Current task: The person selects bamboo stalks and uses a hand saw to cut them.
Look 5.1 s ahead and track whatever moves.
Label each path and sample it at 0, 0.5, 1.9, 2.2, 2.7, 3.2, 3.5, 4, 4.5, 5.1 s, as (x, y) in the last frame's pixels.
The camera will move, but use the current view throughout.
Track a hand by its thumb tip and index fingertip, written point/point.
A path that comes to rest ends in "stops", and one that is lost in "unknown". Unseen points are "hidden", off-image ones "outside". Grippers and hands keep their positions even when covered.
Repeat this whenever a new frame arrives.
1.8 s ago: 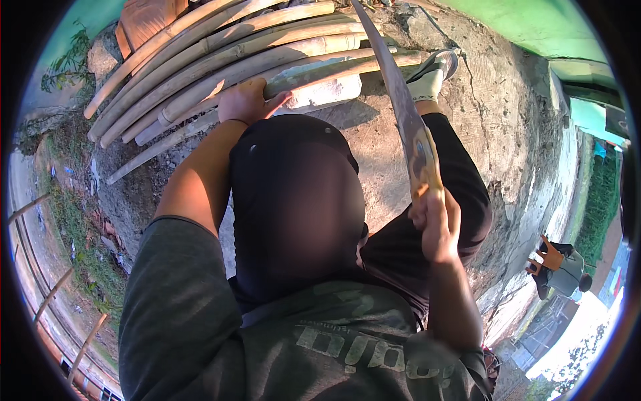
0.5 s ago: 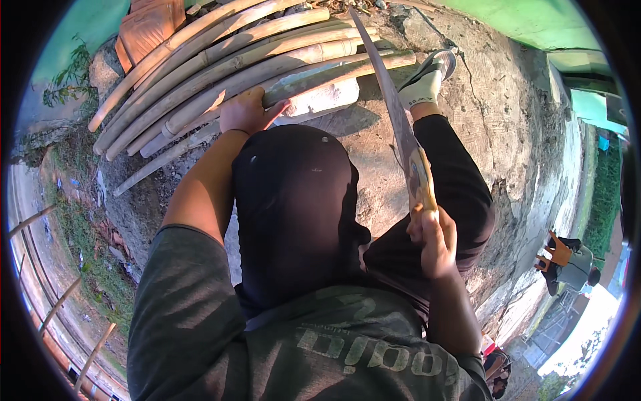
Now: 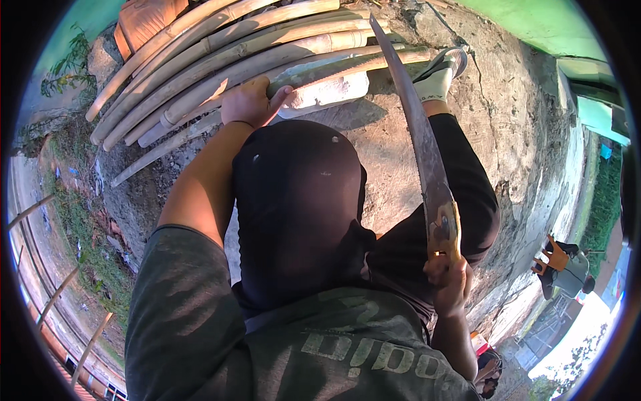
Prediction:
hand saw with yellow handle: (426, 155) (419, 142) (417, 136) (413, 98) (402, 74) (413, 96) (456, 95) (429, 128) (429, 131) (426, 137)
right hand: (466, 252)/(434, 263) (458, 230)/(431, 247) (453, 218)/(429, 236) (450, 162)/(431, 189) (425, 134)/(412, 163) (446, 158)/(429, 184) (496, 176)/(465, 193) (477, 225)/(445, 227) (477, 227)/(444, 228) (476, 237)/(446, 240)

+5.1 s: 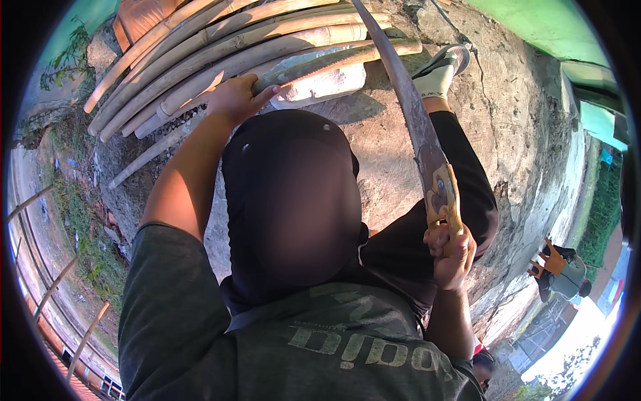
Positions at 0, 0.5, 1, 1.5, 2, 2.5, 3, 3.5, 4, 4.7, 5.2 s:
hand saw with yellow handle: (422, 130) (414, 135) (405, 117) (402, 117) (401, 116) (390, 81) (383, 58) (382, 56) (385, 58) (389, 64) (384, 53)
right hand: (471, 237)/(440, 239) (457, 239)/(431, 247) (444, 212)/(421, 224) (439, 211)/(417, 226) (427, 206)/(412, 217) (418, 153)/(405, 174) (414, 122)/(401, 149) (414, 123)/(401, 151) (418, 128)/(404, 154) (424, 133)/(409, 161) (417, 114)/(406, 144)

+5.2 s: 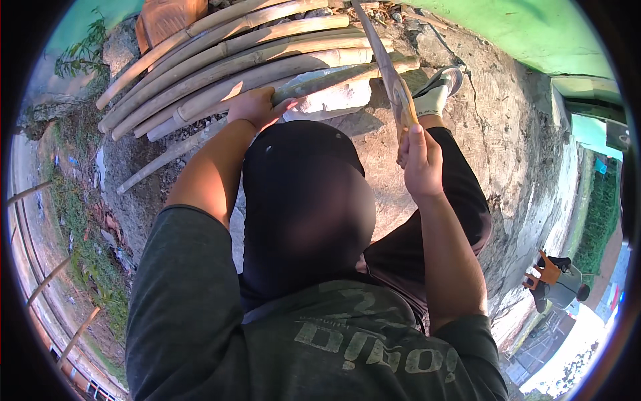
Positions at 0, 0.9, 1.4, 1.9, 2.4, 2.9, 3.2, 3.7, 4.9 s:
hand saw with yellow handle: (390, 74) (405, 129) (412, 138) (415, 143) (414, 141) (418, 140) (396, 75) (400, 84) (394, 83)
right hand: (417, 128)/(407, 154) (444, 204)/(422, 224) (456, 212)/(432, 234) (459, 216)/(434, 239) (460, 216)/(433, 241) (468, 206)/(441, 233) (431, 112)/(421, 145) (439, 126)/(425, 161) (431, 121)/(418, 155)

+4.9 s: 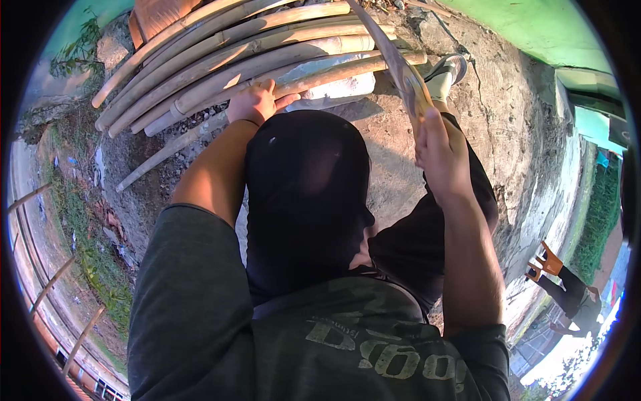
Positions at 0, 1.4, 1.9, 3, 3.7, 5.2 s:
hand saw with yellow handle: (402, 72) (429, 111) (423, 119) (414, 127) (411, 129) (400, 125)
left hand: (298, 95)/(269, 87) (287, 90)/(265, 98) (276, 95)/(251, 94) (277, 92)/(252, 94) (278, 92)/(252, 92) (292, 88)/(265, 73)
right hand: (440, 112)/(426, 147) (463, 179)/(442, 198) (461, 187)/(438, 204) (455, 207)/(430, 220) (452, 206)/(428, 219) (427, 200)/(407, 215)

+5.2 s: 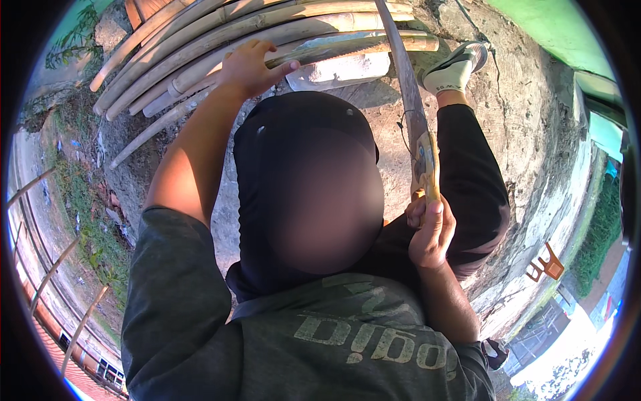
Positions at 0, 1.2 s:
left hand: (297, 66)/(269, 49) (316, 59)/(280, 51)
right hand: (439, 198)/(416, 211) (451, 189)/(427, 206)

